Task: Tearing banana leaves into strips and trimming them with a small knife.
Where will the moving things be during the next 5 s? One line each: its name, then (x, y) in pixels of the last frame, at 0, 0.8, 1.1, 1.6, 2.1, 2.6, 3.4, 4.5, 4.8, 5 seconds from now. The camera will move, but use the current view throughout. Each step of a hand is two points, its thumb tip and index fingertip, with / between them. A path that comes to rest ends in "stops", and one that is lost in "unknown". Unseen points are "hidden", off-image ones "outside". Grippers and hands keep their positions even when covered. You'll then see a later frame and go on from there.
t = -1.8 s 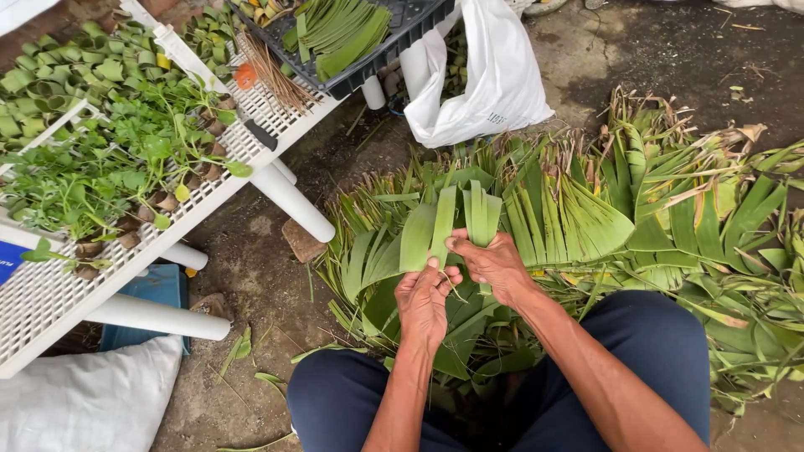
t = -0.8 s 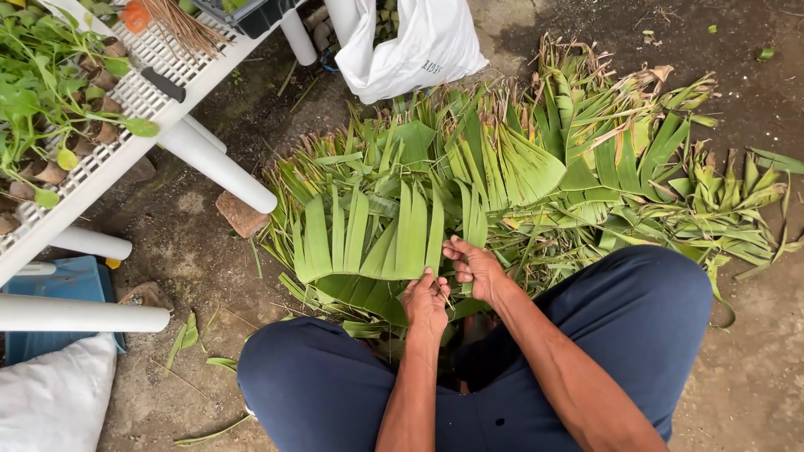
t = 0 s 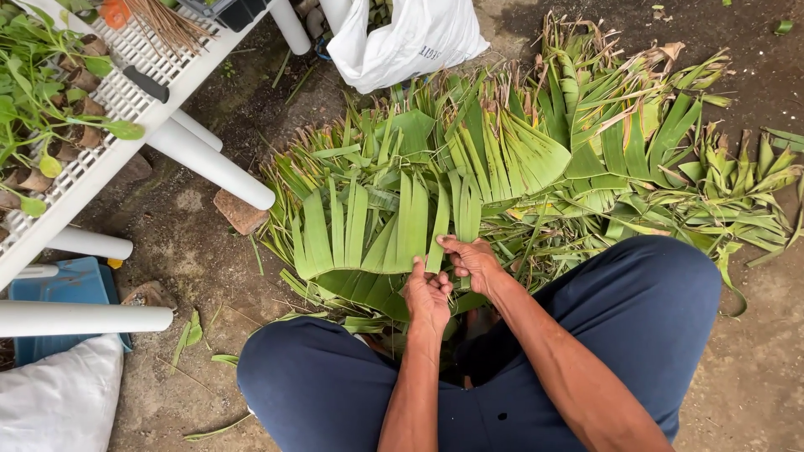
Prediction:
partly split banana leaf: (367, 234) (362, 235) (354, 236) (361, 232) (360, 230) (357, 233) (348, 228) (350, 223) stops
bunch of banana leaf strips: (466, 212) (464, 211) (505, 190) (467, 205) (444, 210) (438, 211) (441, 214) (439, 219) (440, 215) (450, 209)
left hand: (419, 255)/(425, 269) (404, 253)/(422, 267) (403, 257)/(419, 269) (424, 252)/(429, 253) (413, 255)/(411, 256) (408, 253)/(406, 251) (405, 240)/(390, 235) (407, 245)/(390, 239) (409, 243)/(397, 243) (418, 253)/(402, 245)
right hand: (440, 242)/(448, 251) (436, 242)/(444, 248) (477, 202)/(479, 209) (444, 231)/(445, 232) (428, 228)/(423, 233) (437, 220)/(424, 243) (426, 233)/(426, 246) (423, 246)/(425, 250) (423, 249)/(424, 245) (431, 243)/(429, 237)

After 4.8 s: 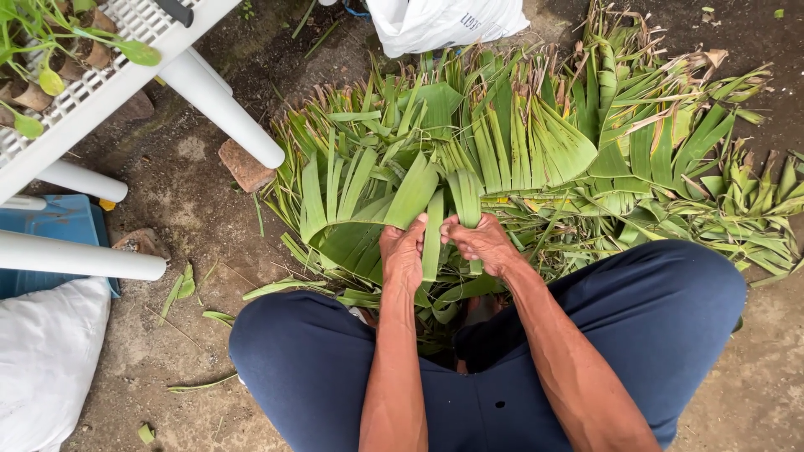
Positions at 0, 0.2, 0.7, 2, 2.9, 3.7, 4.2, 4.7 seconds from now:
bunch of banana leaf strips: (466, 198) (476, 193) (470, 195) (475, 194) (481, 209) (607, 161) (523, 137) (490, 168)
left hand: (426, 223)/(413, 221) (432, 235)/(417, 224) (433, 236)/(417, 219) (439, 249)/(428, 229) (439, 232)/(427, 223) (423, 222)/(414, 217) (422, 216)/(401, 229) (402, 229)/(386, 241)
right hand: (444, 232)/(445, 228) (452, 226)/(450, 220) (452, 234)/(451, 229) (455, 222)/(454, 223) (456, 230)/(456, 240) (577, 169)/(542, 182) (487, 215)/(495, 231) unknown

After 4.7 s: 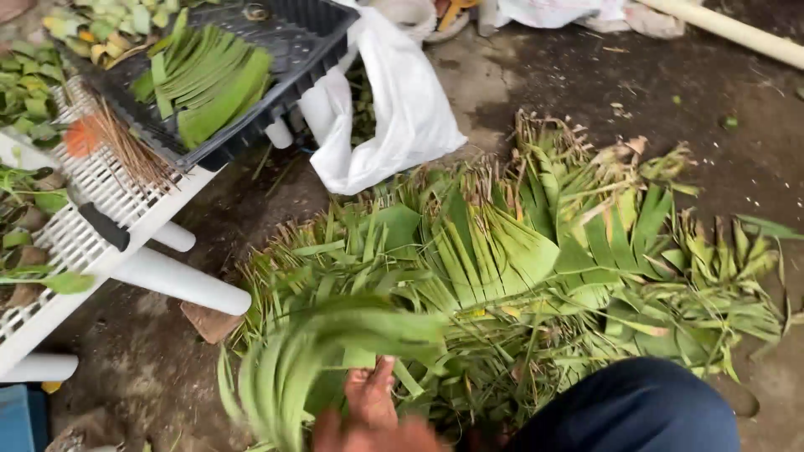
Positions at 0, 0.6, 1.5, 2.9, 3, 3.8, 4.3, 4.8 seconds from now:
partly split banana leaf: (345, 345) (354, 342) (343, 352) (370, 350) (369, 347) (369, 345) (364, 343) (361, 342)
bunch of banana leaf strips: (469, 321) (452, 323) (469, 326) (461, 329) (461, 327) (468, 321) (461, 325) (460, 324)
left hand: (389, 364)/(373, 379) (424, 365)/(412, 362) (360, 383)/(388, 375) (417, 363)/(403, 349) (417, 363)/(401, 350) (421, 367)/(410, 356) (415, 365)/(403, 359) (418, 371)/(402, 370)

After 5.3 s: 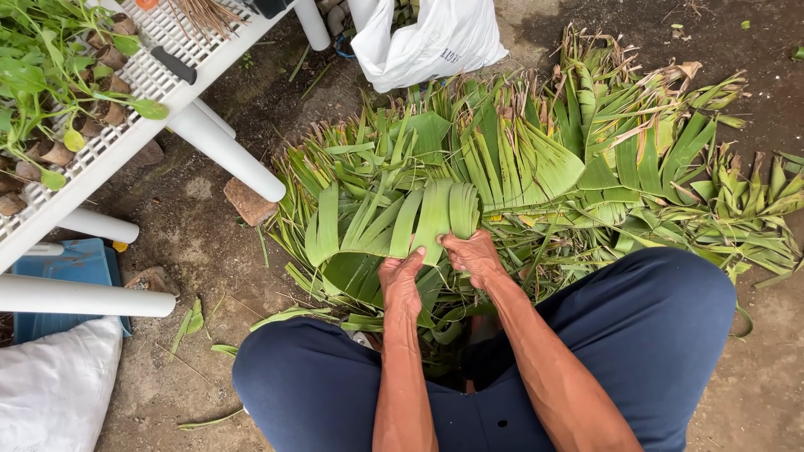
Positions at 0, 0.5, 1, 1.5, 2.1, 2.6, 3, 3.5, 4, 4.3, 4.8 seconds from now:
bunch of banana leaf strips: (464, 210) (462, 210) (460, 209) (585, 129) (474, 220) (485, 210) (531, 192) (474, 209) (461, 210) stops
left hand: (426, 254)/(412, 250) (422, 259)/(410, 250) (426, 256)/(414, 247) (401, 259)/(395, 254) (414, 251)/(414, 253) (429, 250)/(432, 267) (427, 253)/(427, 264) (418, 249)/(417, 249) (424, 250)/(421, 247) stops
right hand: (444, 248)/(446, 241) (443, 247)/(446, 243) (438, 241)/(453, 246) (548, 127)/(557, 132) (435, 234)/(443, 248) (455, 221)/(463, 236) (509, 197)/(510, 206) (452, 227)/(451, 227) (434, 247)/(438, 241) stops

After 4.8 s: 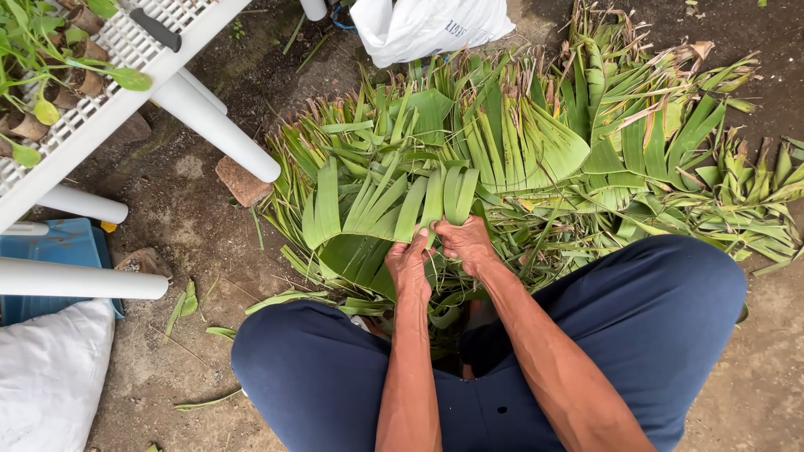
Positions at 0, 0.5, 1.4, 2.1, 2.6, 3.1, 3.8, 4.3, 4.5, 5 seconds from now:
bunch of banana leaf strips: (460, 195) (511, 169) (472, 200) (523, 183) (490, 190) (484, 186) (492, 193) (466, 189) (462, 194) (481, 188)
left hand: (428, 234)/(420, 227) (420, 240)/(419, 237) (400, 236)/(398, 235) (404, 228)/(409, 239) (418, 232)/(421, 247) (419, 238)/(427, 243) (431, 242)/(425, 238) (434, 238)/(427, 243) (444, 245)/(432, 242) (452, 244)/(437, 253)
right hand: (436, 232)/(439, 226) (489, 173)/(487, 179) (439, 210)/(434, 230) (495, 190)/(493, 188) (459, 193)/(453, 213) (451, 205)/(456, 213) (469, 209)/(467, 201) (449, 216)/(442, 202) (444, 218)/(436, 210) (474, 192)/(448, 199)

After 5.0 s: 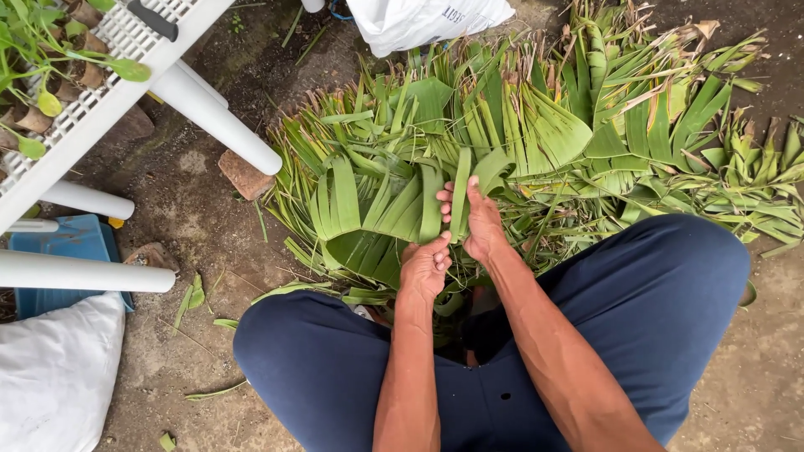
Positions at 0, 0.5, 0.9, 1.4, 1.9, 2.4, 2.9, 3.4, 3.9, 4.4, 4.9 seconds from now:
bunch of banana leaf strips: (480, 175) (509, 169) (471, 169) (515, 113) (509, 178) (455, 178) (452, 177) (454, 178) (481, 148) (501, 148) (468, 178)
left hand: (452, 231)/(438, 241) (419, 219)/(429, 222) (426, 222)/(434, 221) (417, 228)/(421, 222) (413, 237)/(415, 235) (413, 225)/(414, 227) (424, 226)/(418, 227) (424, 225)/(419, 227) (422, 227)/(422, 226) (421, 223)/(417, 227) (394, 227)/(408, 236)
right hand: (473, 179)/(448, 187) (480, 182)/(471, 189) (443, 198)/(450, 209) (494, 130)/(482, 138) (468, 192)/(462, 204) (428, 218)/(441, 229) (430, 219)/(439, 225) (433, 222)/(443, 229) (459, 165)/(472, 172) (444, 186)/(461, 193) (435, 201)/(441, 209)

